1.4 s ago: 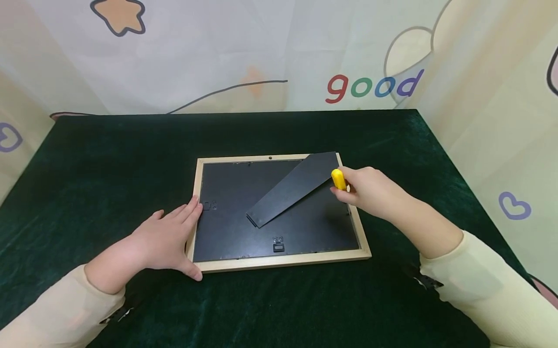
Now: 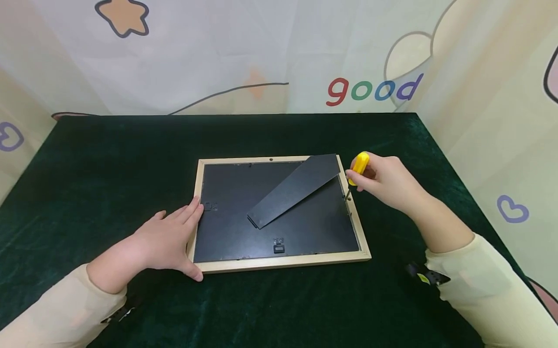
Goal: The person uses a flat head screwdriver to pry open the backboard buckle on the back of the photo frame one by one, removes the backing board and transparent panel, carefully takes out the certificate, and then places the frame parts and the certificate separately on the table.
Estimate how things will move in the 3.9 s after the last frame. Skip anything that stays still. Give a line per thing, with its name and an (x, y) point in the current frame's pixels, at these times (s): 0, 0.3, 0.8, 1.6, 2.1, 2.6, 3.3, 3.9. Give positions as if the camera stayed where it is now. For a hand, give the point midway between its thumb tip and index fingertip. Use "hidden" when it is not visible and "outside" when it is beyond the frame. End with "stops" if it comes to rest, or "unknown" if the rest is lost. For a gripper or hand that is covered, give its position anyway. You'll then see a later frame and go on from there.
yellow-handled screwdriver: (355, 174) (334, 171) (317, 179) (347, 171) (356, 169) (336, 159) (325, 175) (322, 160)
right hand: (349, 176) (332, 175) (318, 186) (343, 174) (352, 171) (331, 164) (320, 180) (317, 163)

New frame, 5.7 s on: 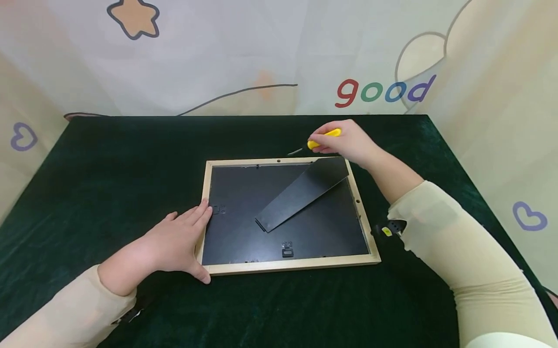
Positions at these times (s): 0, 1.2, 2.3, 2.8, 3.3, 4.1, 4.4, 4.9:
yellow-handled screwdriver: (315, 143) (274, 180) (277, 159) (281, 154) (282, 152) (302, 159) (291, 176) (243, 216)
right hand: (314, 142) (272, 182) (279, 159) (283, 151) (287, 147) (306, 158) (294, 177) (252, 217)

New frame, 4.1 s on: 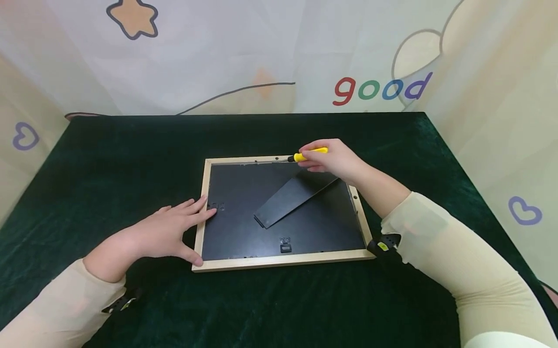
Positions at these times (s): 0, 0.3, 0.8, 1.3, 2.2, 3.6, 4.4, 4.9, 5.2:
yellow-handled screwdriver: (300, 157) (289, 173) (241, 213) (232, 202) (228, 197) (224, 204) (211, 205) (198, 202) (198, 203)
left hand: (220, 232) (216, 224) (214, 223) (213, 223) (214, 223) (214, 224) (218, 223) (216, 227) (217, 229)
right hand: (303, 155) (291, 174) (250, 214) (241, 206) (236, 200) (231, 210) (215, 213) (200, 208) (201, 208)

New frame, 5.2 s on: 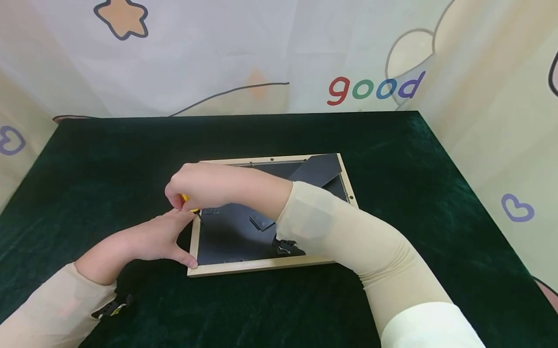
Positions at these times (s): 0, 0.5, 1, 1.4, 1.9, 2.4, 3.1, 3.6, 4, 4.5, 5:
yellow-handled screwdriver: (191, 207) (239, 208) (291, 200) (335, 207) (370, 214) (383, 229) (381, 236) stops
black backing board with stand: (266, 218) (266, 218) (266, 218) (266, 218) (266, 218) (266, 218) (266, 218) (266, 218) (275, 218) (276, 217) (278, 213)
right hand: (195, 212) (250, 208) (297, 202) (335, 208) (367, 212) (377, 224) (374, 229) (351, 175) (335, 165) stops

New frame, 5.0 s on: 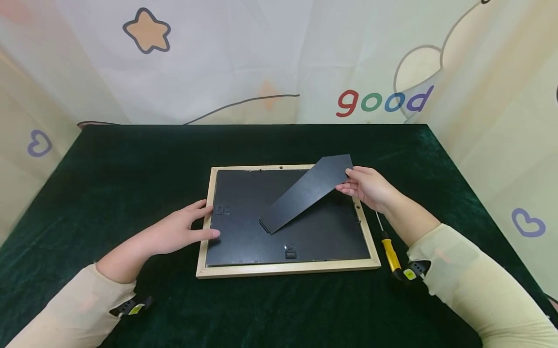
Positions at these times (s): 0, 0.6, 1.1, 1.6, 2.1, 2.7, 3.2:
black backing board with stand: (287, 215) (287, 212) (286, 210) (275, 206) (257, 195) (231, 194) (203, 187)
left hand: (225, 215) (220, 204) (228, 204) (218, 205) (200, 203) (179, 208) (155, 208)
right hand: (345, 172) (344, 173) (342, 177) (348, 174) (354, 192) stops

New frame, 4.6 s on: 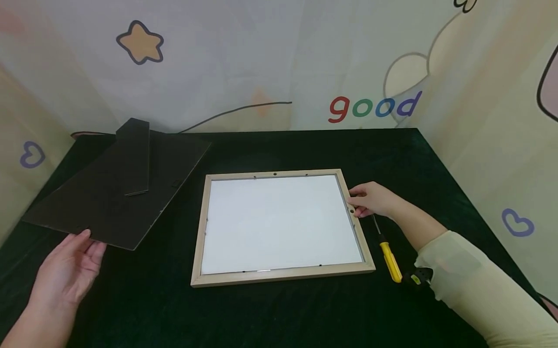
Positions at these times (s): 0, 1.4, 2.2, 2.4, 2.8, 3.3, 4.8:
black backing board with stand: (127, 184) (109, 171) (113, 177) stops
left hand: (103, 219) (106, 201) (107, 208) (105, 212) (91, 218) (82, 218) unknown

